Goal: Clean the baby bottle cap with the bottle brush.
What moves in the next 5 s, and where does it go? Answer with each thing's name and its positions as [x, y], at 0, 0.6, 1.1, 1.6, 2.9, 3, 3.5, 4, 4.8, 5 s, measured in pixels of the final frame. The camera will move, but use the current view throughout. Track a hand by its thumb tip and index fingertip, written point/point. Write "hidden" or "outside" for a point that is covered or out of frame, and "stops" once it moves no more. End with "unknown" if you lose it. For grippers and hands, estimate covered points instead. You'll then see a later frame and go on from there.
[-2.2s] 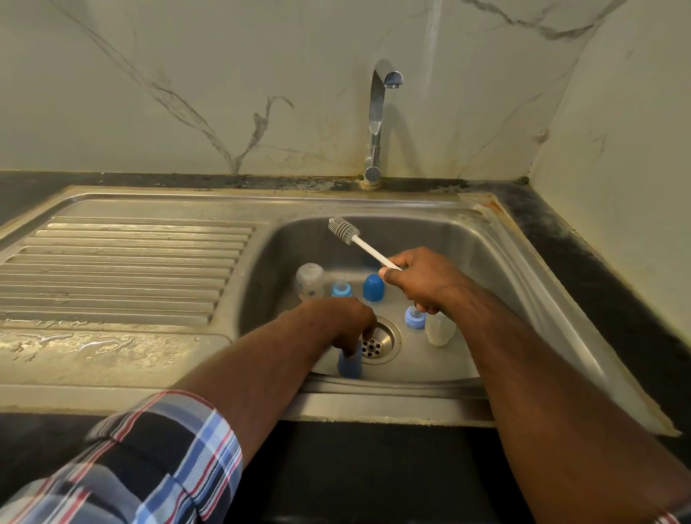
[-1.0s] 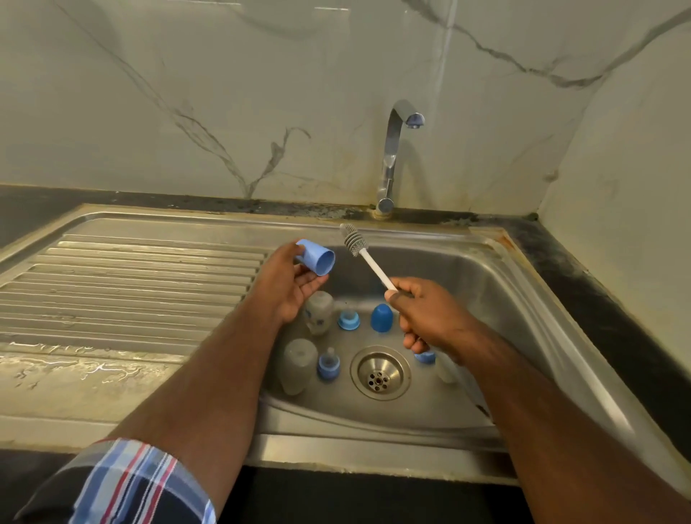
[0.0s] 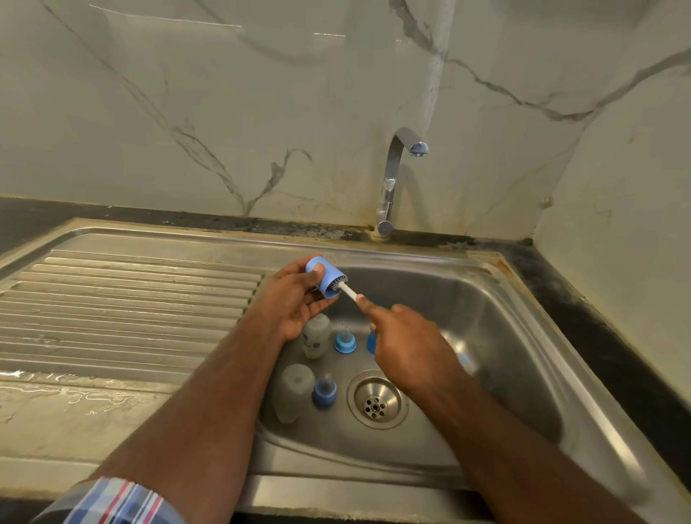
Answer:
white and grey bottle brush: [376, 318] [368, 328] [369, 328] [371, 322] [375, 328] [373, 332] [369, 331] [376, 346] [380, 310] [370, 323]
right hand: [377, 324]/[358, 285] [364, 329]/[345, 293] [360, 326]/[342, 292] [366, 323]/[346, 284] [362, 317]/[351, 290] [359, 314]/[350, 286] [356, 313]/[345, 284] [359, 318]/[347, 291] [381, 319]/[359, 272] [364, 319]/[346, 285]

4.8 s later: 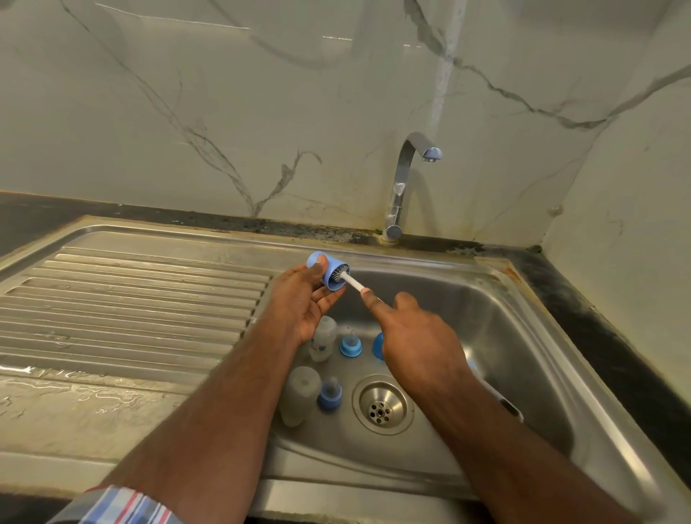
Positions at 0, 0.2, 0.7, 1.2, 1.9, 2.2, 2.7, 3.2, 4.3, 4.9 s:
white and grey bottle brush: [390, 314] [379, 327] [383, 329] [387, 327] [380, 335] [389, 331] [390, 331] [405, 317] [400, 313] [397, 312]
left hand: [324, 261]/[327, 265] [324, 263]/[320, 264] [328, 265]/[325, 265] [325, 260]/[322, 260] [330, 265]/[328, 264] [327, 265]/[326, 264] [330, 267]/[330, 266] [323, 273]/[313, 256] [343, 279]/[337, 255] [345, 282]/[333, 256]
right hand: [391, 324]/[369, 276] [374, 323]/[356, 288] [374, 321]/[359, 294] [380, 317]/[367, 289] [366, 328]/[355, 295] [379, 325]/[366, 291] [377, 326]/[367, 291] [399, 318]/[390, 287] [391, 311]/[388, 282] [393, 310]/[389, 280]

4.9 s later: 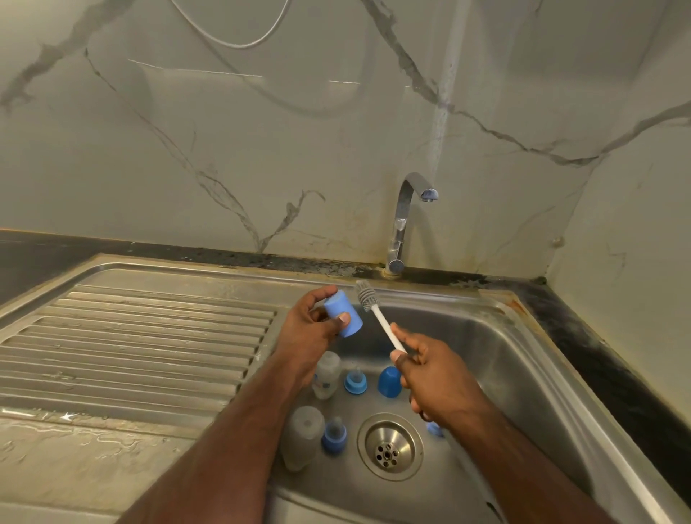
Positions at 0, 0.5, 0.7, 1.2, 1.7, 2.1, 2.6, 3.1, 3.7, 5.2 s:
white and grey bottle brush: [401, 349] [396, 356] [394, 358] [392, 359] [398, 357] [407, 354] [408, 355] [414, 352] [416, 352] [405, 356]
left hand: [348, 318]/[336, 292] [353, 336]/[350, 309] [352, 337]/[350, 310] [352, 334]/[348, 310] [352, 333]/[349, 308] [353, 332]/[341, 304] [353, 333]/[340, 306] [354, 331]/[343, 305] [358, 330]/[338, 309] [348, 326]/[336, 301]
right hand: [396, 348]/[392, 316] [388, 353]/[381, 320] [385, 355]/[377, 322] [386, 356]/[378, 323] [390, 355]/[382, 321] [398, 353]/[393, 320] [395, 349]/[391, 316] [402, 343]/[398, 311] [404, 345]/[400, 311] [392, 350]/[388, 316]

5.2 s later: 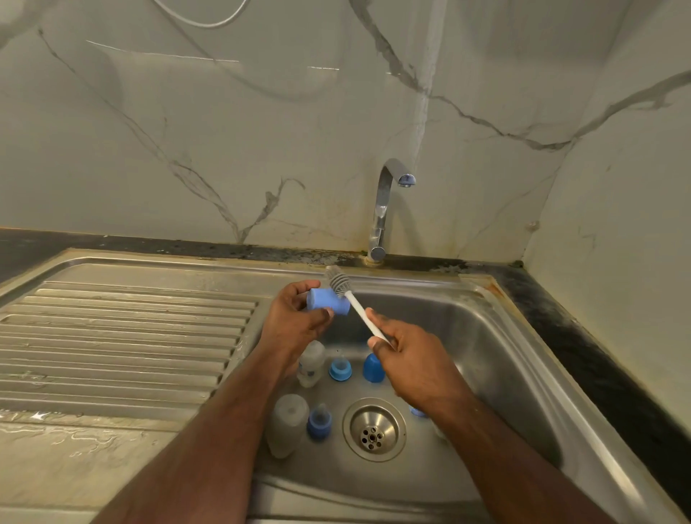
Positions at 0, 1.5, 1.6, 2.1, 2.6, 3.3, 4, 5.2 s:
light blue baby bottle cap: [328, 303] [326, 291] [317, 291] [323, 304] [323, 294] [319, 294] [323, 301] [326, 300]
left hand: [330, 314]/[318, 290] [328, 298]/[316, 293] [324, 295]/[310, 291] [321, 296]/[322, 300] [318, 291]/[316, 294] [310, 293]/[314, 296] [318, 295]/[317, 291] [322, 309]/[313, 286]

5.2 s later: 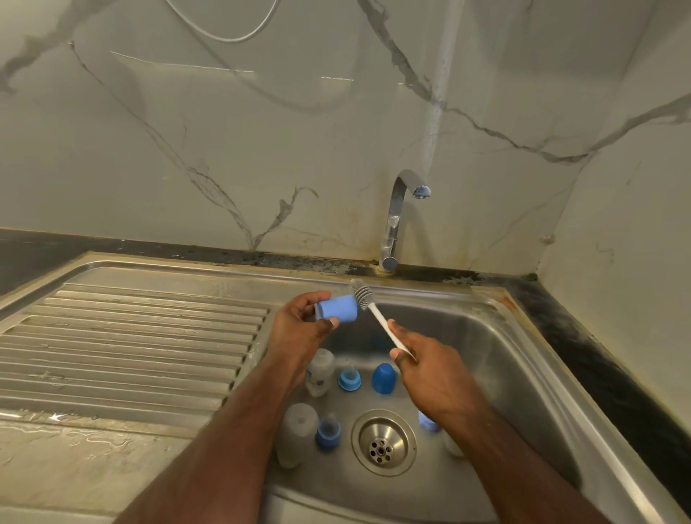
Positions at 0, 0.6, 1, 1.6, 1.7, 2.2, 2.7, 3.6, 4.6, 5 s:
white and grey bottle brush: [404, 349] [402, 349] [395, 355] [397, 354] [407, 348] [403, 350] [390, 353] [388, 354] [392, 348] [393, 350]
left hand: [334, 318]/[325, 294] [347, 322]/[332, 302] [333, 323]/[329, 300] [338, 320]/[328, 298] [338, 320]/[325, 296] [341, 321]/[328, 298] [340, 321]/[324, 296] [337, 310]/[323, 288] [328, 299]/[328, 303] [333, 307]/[341, 301]
right hand: [393, 344]/[391, 312] [389, 344]/[387, 312] [383, 349]/[382, 317] [385, 347]/[380, 313] [393, 342]/[391, 310] [390, 344]/[388, 312] [382, 350]/[379, 317] [378, 350]/[376, 317] [379, 342]/[379, 307] [378, 344]/[375, 308]

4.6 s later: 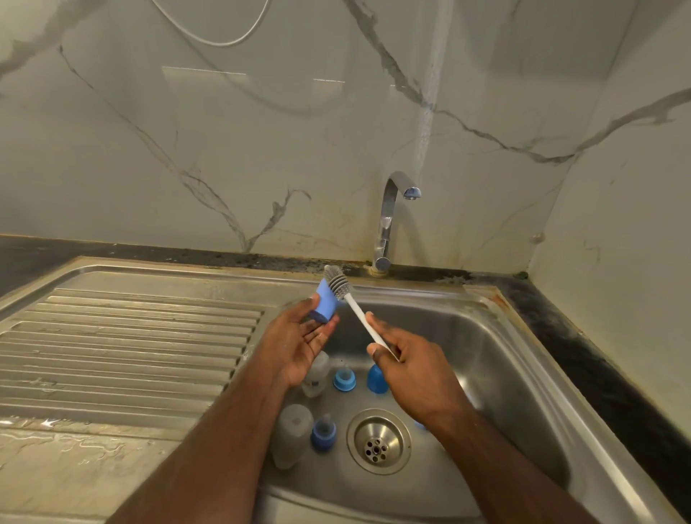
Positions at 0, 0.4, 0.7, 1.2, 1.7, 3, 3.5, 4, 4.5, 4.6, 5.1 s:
light blue baby bottle cap: [325, 300] [324, 301] [321, 304] [328, 304] [338, 321] [335, 321] [331, 321] [332, 321] [315, 317] stops
white and grey bottle brush: [385, 347] [386, 349] [381, 350] [388, 348] [392, 357] [398, 349] [388, 350] [388, 351] [399, 356] [405, 359] [385, 366]
left hand: [321, 300]/[321, 304] [327, 308]/[334, 301] [325, 306]/[330, 299] [330, 308]/[335, 300] [335, 327]/[331, 309] [344, 341]/[335, 305] [343, 336]/[336, 309] [343, 334]/[334, 307] [313, 305]/[314, 310] [309, 306]/[310, 313] [316, 306]/[313, 306]
right hand: [372, 342]/[372, 307] [371, 344]/[368, 308] [368, 344]/[366, 307] [376, 344]/[374, 309] [378, 350]/[373, 318] [385, 342]/[382, 312] [380, 346]/[375, 315] [378, 347]/[374, 315] [392, 351]/[379, 324] [397, 354]/[379, 328] [375, 359]/[357, 337]

